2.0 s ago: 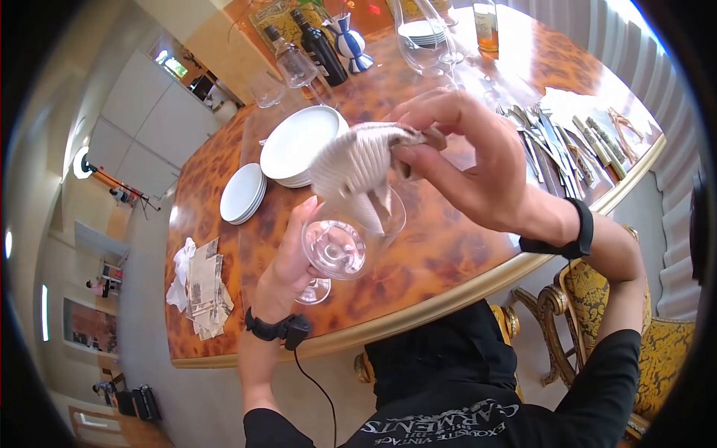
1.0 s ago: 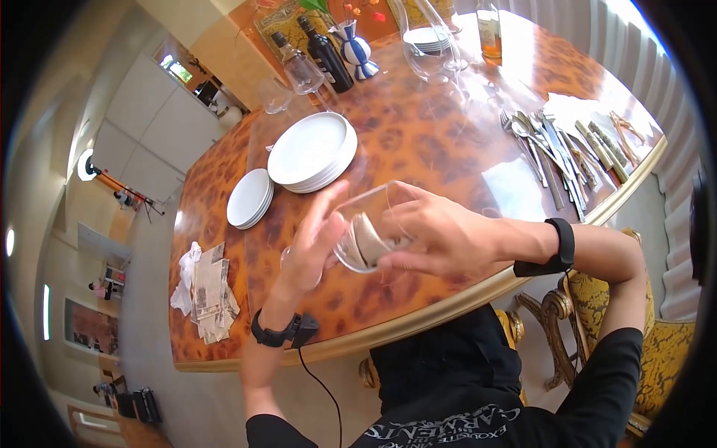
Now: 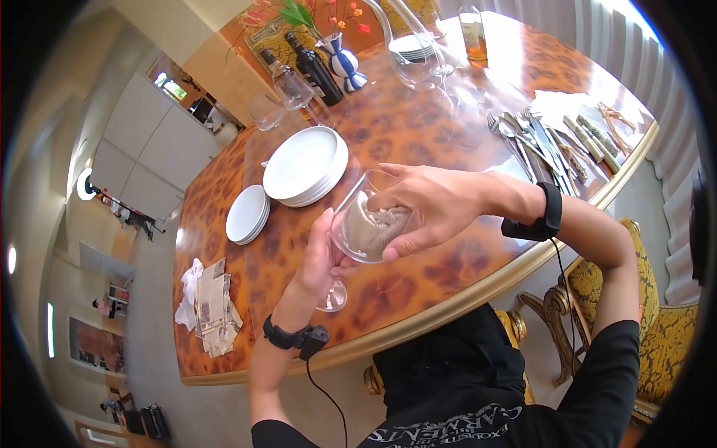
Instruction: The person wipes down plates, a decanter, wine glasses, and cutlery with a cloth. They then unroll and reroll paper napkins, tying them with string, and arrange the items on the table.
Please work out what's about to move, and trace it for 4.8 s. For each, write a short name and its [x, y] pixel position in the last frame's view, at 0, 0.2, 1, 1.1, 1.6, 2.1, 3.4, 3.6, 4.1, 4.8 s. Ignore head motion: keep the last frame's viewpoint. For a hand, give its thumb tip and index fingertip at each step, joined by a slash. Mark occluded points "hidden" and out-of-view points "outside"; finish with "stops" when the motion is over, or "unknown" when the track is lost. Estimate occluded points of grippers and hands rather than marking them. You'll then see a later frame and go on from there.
beige cloth: [370, 224] [368, 229] [339, 187] [306, 201] [282, 155] [299, 130] [347, 218] [378, 193] [359, 159] [310, 179]
clear wine glass: [361, 230] [358, 235] [330, 226] [331, 218] [277, 210] [229, 190] [273, 185] [255, 178] [205, 185] [234, 158]
left hand: [320, 206]/[355, 200] [324, 211]/[350, 200] [302, 213]/[355, 208] [294, 211]/[334, 187] [245, 202]/[293, 164] [245, 186]/[234, 146] [262, 173]/[271, 130] [226, 178]/[250, 128] [242, 215]/[159, 151] [224, 156]/[209, 144]
right hand: [390, 255]/[377, 213] [380, 254]/[383, 230] [363, 223]/[374, 203] [350, 259]/[363, 239] [306, 232]/[300, 197] [287, 155]/[286, 95] [369, 234]/[362, 208] [414, 200]/[381, 174] [369, 141]/[340, 142] [331, 175]/[314, 125]

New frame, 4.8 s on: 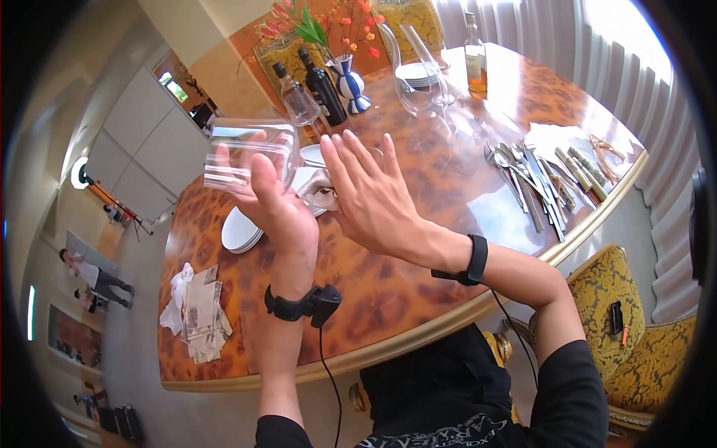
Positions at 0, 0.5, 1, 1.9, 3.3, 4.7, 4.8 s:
beige cloth: [320, 193] [358, 225] [362, 263] [362, 263] [362, 263] [270, 145] [268, 151]
clear wine glass: [272, 160] [247, 168] [309, 167] [379, 93] [369, 89] stops
clear wine glass: [303, 110] [303, 110] [303, 110] [303, 110] [302, 92] [294, 173] [294, 173]
left hand: [250, 159]/[230, 146] [234, 166]/[212, 150] [321, 172]/[282, 135] [279, 161]/[282, 157] [284, 166]/[280, 159] [254, 168]/[297, 156] [251, 168]/[296, 153]
right hand: [344, 191]/[335, 141] [373, 209]/[361, 181] [345, 208]/[339, 191] [379, 107]/[381, 104] [289, 93]/[309, 64] [286, 168]/[287, 115] [289, 167]/[282, 121]

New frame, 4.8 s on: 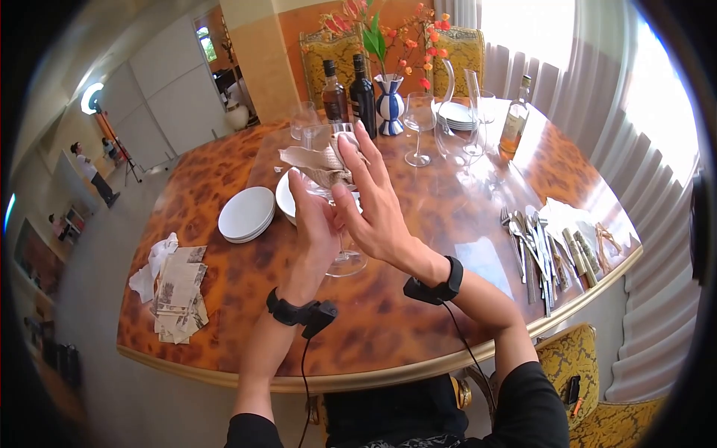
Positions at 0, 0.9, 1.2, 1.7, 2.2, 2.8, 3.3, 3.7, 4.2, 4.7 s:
beige cloth: [319, 164] [355, 205] [351, 164] [337, 186] [394, 148] [356, 172] [359, 181] [356, 207] [349, 224] [332, 220]
clear wine glass: [332, 190] [339, 198] [349, 212] [353, 219] [354, 205] [342, 221] [327, 217] [324, 221] [326, 230] [321, 226]
left hand: [288, 171]/[339, 170] [316, 172]/[353, 167] [326, 181]/[371, 189] [331, 189]/[355, 176] [314, 173]/[352, 174] [317, 175]/[341, 187] [311, 175]/[332, 187] [314, 177]/[335, 192] [324, 176]/[343, 195] [316, 183]/[335, 201]
right hand: [337, 189]/[346, 138] [358, 214]/[354, 195] [373, 187]/[365, 150] [368, 199]/[352, 172] [394, 166]/[389, 142] [372, 182]/[363, 172] [365, 194]/[359, 181] [381, 231]/[364, 211] [376, 245]/[355, 227] [385, 222]/[368, 216]

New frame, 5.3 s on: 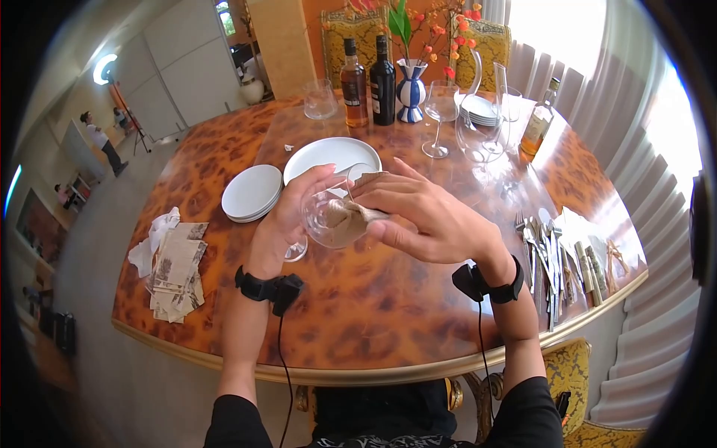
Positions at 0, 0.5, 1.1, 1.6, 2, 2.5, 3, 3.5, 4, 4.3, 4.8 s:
beige cloth: [350, 217] [376, 183] [367, 236] [410, 145] [347, 153] [392, 152] [380, 164] [374, 170] [351, 263] [376, 260] [371, 271]
clear wine glass: [330, 215] [347, 185] [350, 233] [372, 189] [345, 192] [374, 197] [362, 187] [334, 177] [345, 210] [373, 201] [304, 208]
left hand: [326, 165]/[345, 180] [356, 179]/[350, 153] [350, 180]/[366, 201] [372, 188]/[362, 161] [304, 169]/[350, 149] [345, 175]/[378, 166] [338, 166]/[365, 151] [301, 158]/[345, 148] [286, 172]/[382, 167] [381, 213]/[348, 145] [240, 214]/[314, 131]
right hand: [374, 231]/[361, 207] [365, 215]/[365, 202] [379, 266]/[385, 240] [432, 130]/[413, 135] [364, 220]/[339, 200] [402, 167]/[418, 153] [390, 169]/[407, 134] [380, 184]/[382, 172] [351, 256]/[339, 258] [378, 238]/[372, 231] [400, 289]/[383, 289]

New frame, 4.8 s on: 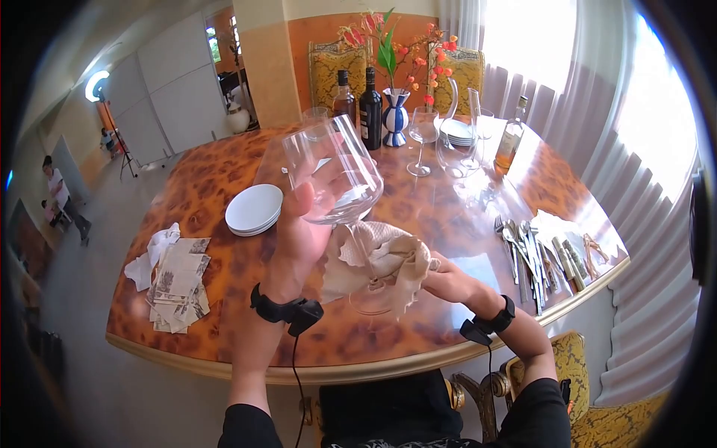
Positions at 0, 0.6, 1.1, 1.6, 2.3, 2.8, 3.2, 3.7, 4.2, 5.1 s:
beige cloth: [379, 260] [392, 255] [394, 250] [464, 208] [467, 251] [469, 265] [453, 302] [427, 309] [436, 293] [441, 296]
clear wine glass: [338, 193] [335, 187] [342, 193] [367, 208] [412, 230] [434, 267] [444, 281] [422, 299] [420, 281] [422, 290]
left hand: [301, 187]/[339, 141] [347, 207]/[306, 134] [360, 210]/[317, 142] [392, 232]/[366, 150] [432, 250]/[405, 184] [436, 285]/[445, 223] [436, 289]/[463, 270] [416, 319]/[437, 270] [424, 306]/[438, 271] [409, 315]/[436, 268]
right hand: [405, 273]/[389, 275] [416, 252]/[387, 245] [416, 240]/[386, 235] [465, 222]/[453, 213] [448, 280]/[441, 266] [463, 289]/[453, 271] [445, 325]/[434, 313] [438, 329]/[422, 320] [433, 309]/[418, 310] [435, 329]/[422, 313]

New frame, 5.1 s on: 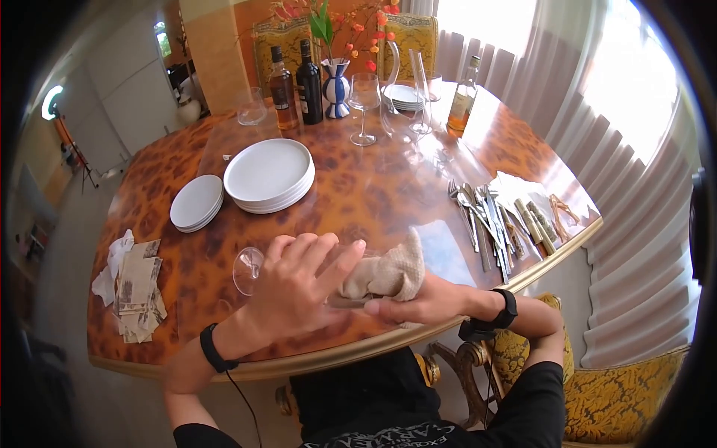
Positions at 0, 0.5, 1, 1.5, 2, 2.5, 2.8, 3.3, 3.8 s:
beige cloth: [387, 274] [367, 269] [367, 269] [367, 269] [367, 269] [367, 269] [359, 265] [330, 103] [356, 123]
clear wine glass: [336, 280] [279, 160] [317, 68] [320, 99] [319, 102] stops
clear wine glass: [251, 112] [251, 112] [251, 112] [250, 110] [248, 112] [196, 61] [180, 51] [297, 126] [306, 148]
left hand: [346, 302]/[362, 249] [288, 141]/[266, 116] [298, 55]/[289, 50] [251, 106]/[226, 104] [264, 107]/[240, 104] [201, 63]/[172, 60] [177, 37]/[155, 28] [267, 100]/[290, 98] [273, 116]/[315, 124]
right hand: [368, 319]/[353, 301] [352, 219]/[354, 157] [303, 75]/[336, 57] [308, 101]/[336, 88] [308, 108]/[334, 94] [357, 222]/[350, 188] [369, 285]/[350, 264] [324, 96]/[325, 67] [343, 97]/[338, 75]

